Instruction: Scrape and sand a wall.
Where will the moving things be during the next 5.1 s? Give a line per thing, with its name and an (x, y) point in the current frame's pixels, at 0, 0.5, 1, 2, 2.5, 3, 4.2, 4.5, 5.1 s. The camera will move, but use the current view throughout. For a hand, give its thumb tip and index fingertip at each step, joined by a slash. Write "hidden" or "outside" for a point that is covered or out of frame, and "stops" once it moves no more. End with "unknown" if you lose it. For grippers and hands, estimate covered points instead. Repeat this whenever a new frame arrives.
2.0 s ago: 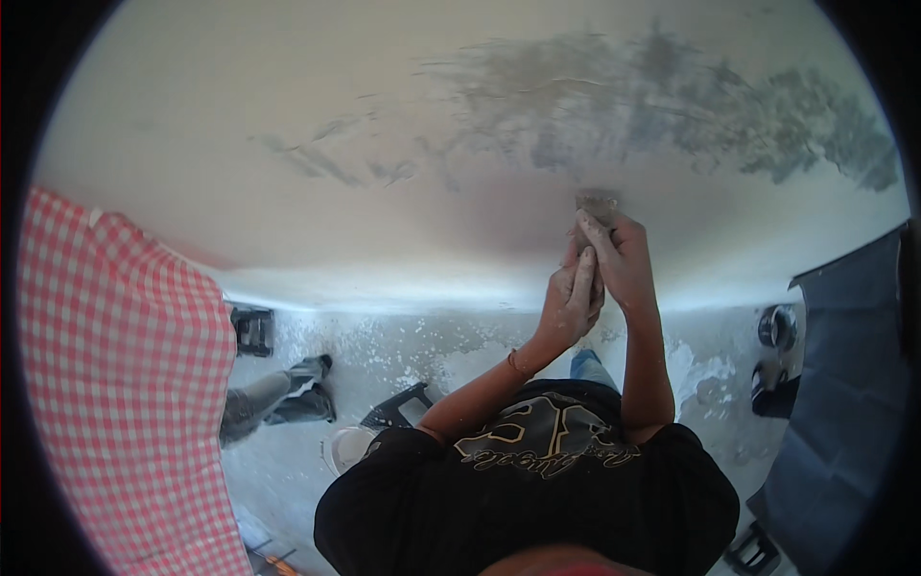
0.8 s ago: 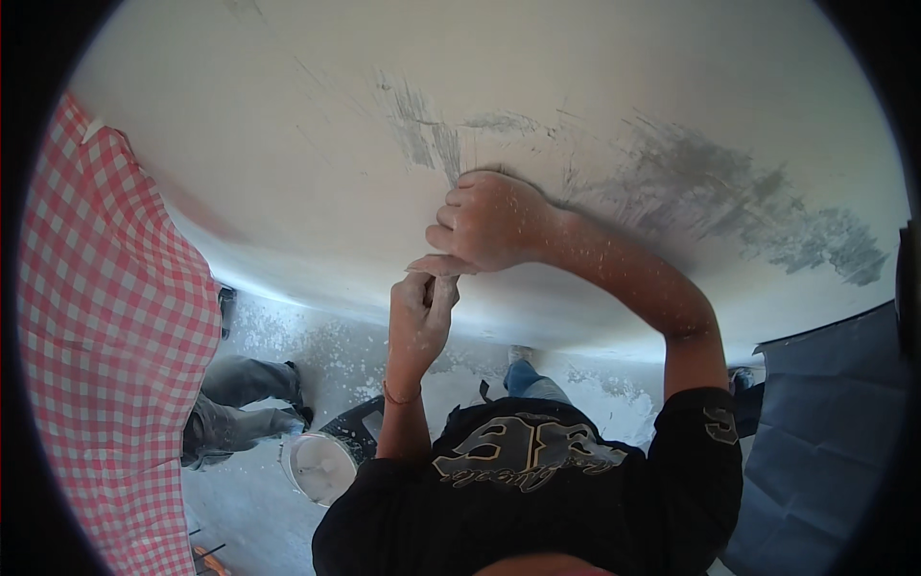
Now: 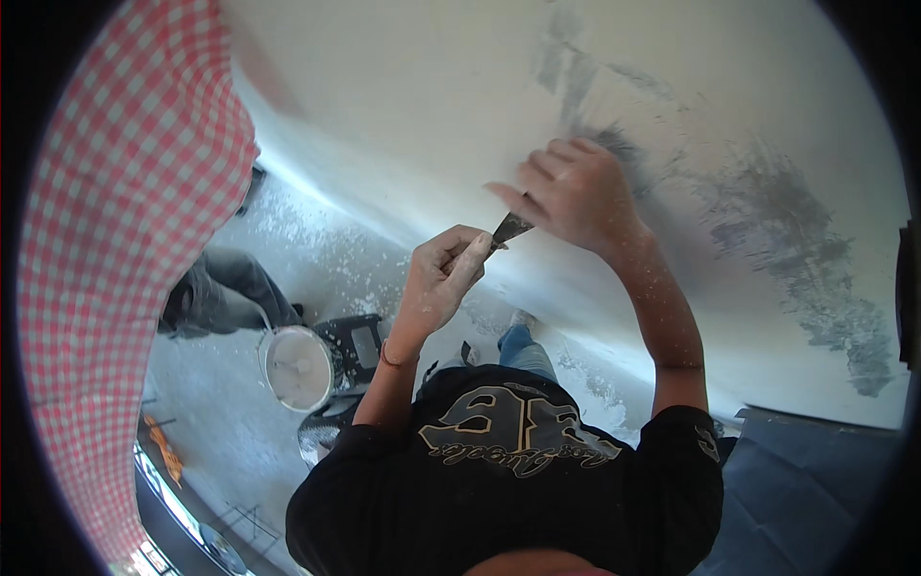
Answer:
metal scraper with wooden handle: (502, 235) (349, 310) (304, 500) (335, 480) (339, 470) stops
left hand: (489, 244)/(495, 248) (358, 351)/(337, 340) (331, 524)/(310, 521) (329, 489)/(329, 487) (337, 471)/(335, 475) (338, 465)/(335, 469) (333, 459)/(331, 475) stops
right hand: (505, 204)/(531, 190) (398, 320)/(350, 321) (313, 513)/(293, 542) (332, 485)/(309, 487) (342, 461)/(317, 452) (350, 453)/(322, 444) stops

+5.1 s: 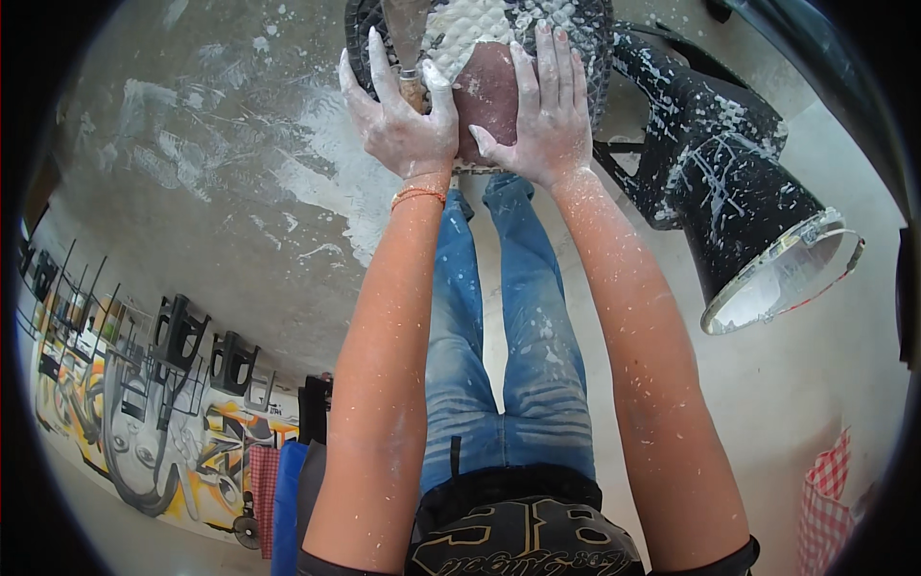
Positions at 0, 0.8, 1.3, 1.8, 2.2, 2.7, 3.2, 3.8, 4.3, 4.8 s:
reddish-brown sandpaper sheet: (489, 98) (489, 98) (485, 111) (504, 119) (552, 150) (612, 456) outside (598, 551) (601, 558) outside
left hand: (434, 66)/(373, 33) (443, 67)/(384, 30) (446, 61)/(384, 31) (457, 53)/(393, 27) (427, 84)/(372, 52) (524, 301)/(494, 228) (585, 574)/outside (591, 528)/(609, 528) (607, 541)/(619, 539) (653, 546)/(659, 540)
right hand: (477, 124)/(517, 45) (481, 122)/(523, 45) (475, 120)/(518, 46) (509, 102)/(531, 61) (534, 134)/(572, 109) (590, 368)/(649, 378) (590, 573)/outside (591, 547)/(602, 535) (580, 553)/(602, 538) (642, 555)/(647, 568)

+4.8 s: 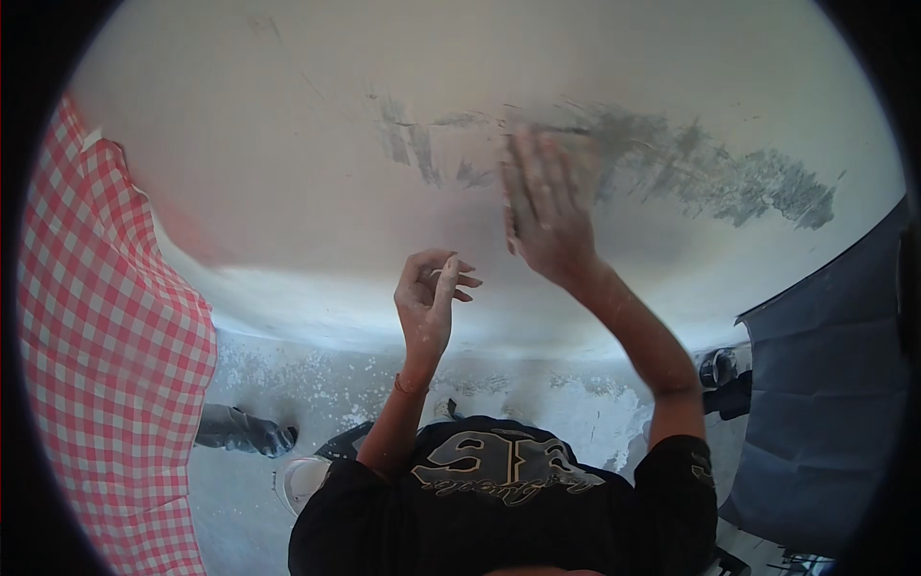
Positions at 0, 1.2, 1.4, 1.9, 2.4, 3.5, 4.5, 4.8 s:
reddish-brown sandpaper sheet: (554, 176) (557, 219) (520, 187) (526, 181) (594, 215) (561, 227) (598, 233) (590, 226)
left hand: (457, 265)/(451, 248) (620, 282)/(626, 230) (585, 252)/(565, 178) (563, 243)/(517, 157) (643, 286)/(655, 238) (593, 277)/(573, 217) (529, 274)/(515, 223) (525, 275)/(512, 219)
right hand: (508, 205)/(500, 153) (492, 225)/(462, 203) (430, 205)/(388, 183) (515, 167)/(422, 159) (554, 317)/(492, 251) (518, 262)/(503, 216) (535, 266)/(531, 248) (519, 262)/(539, 244)

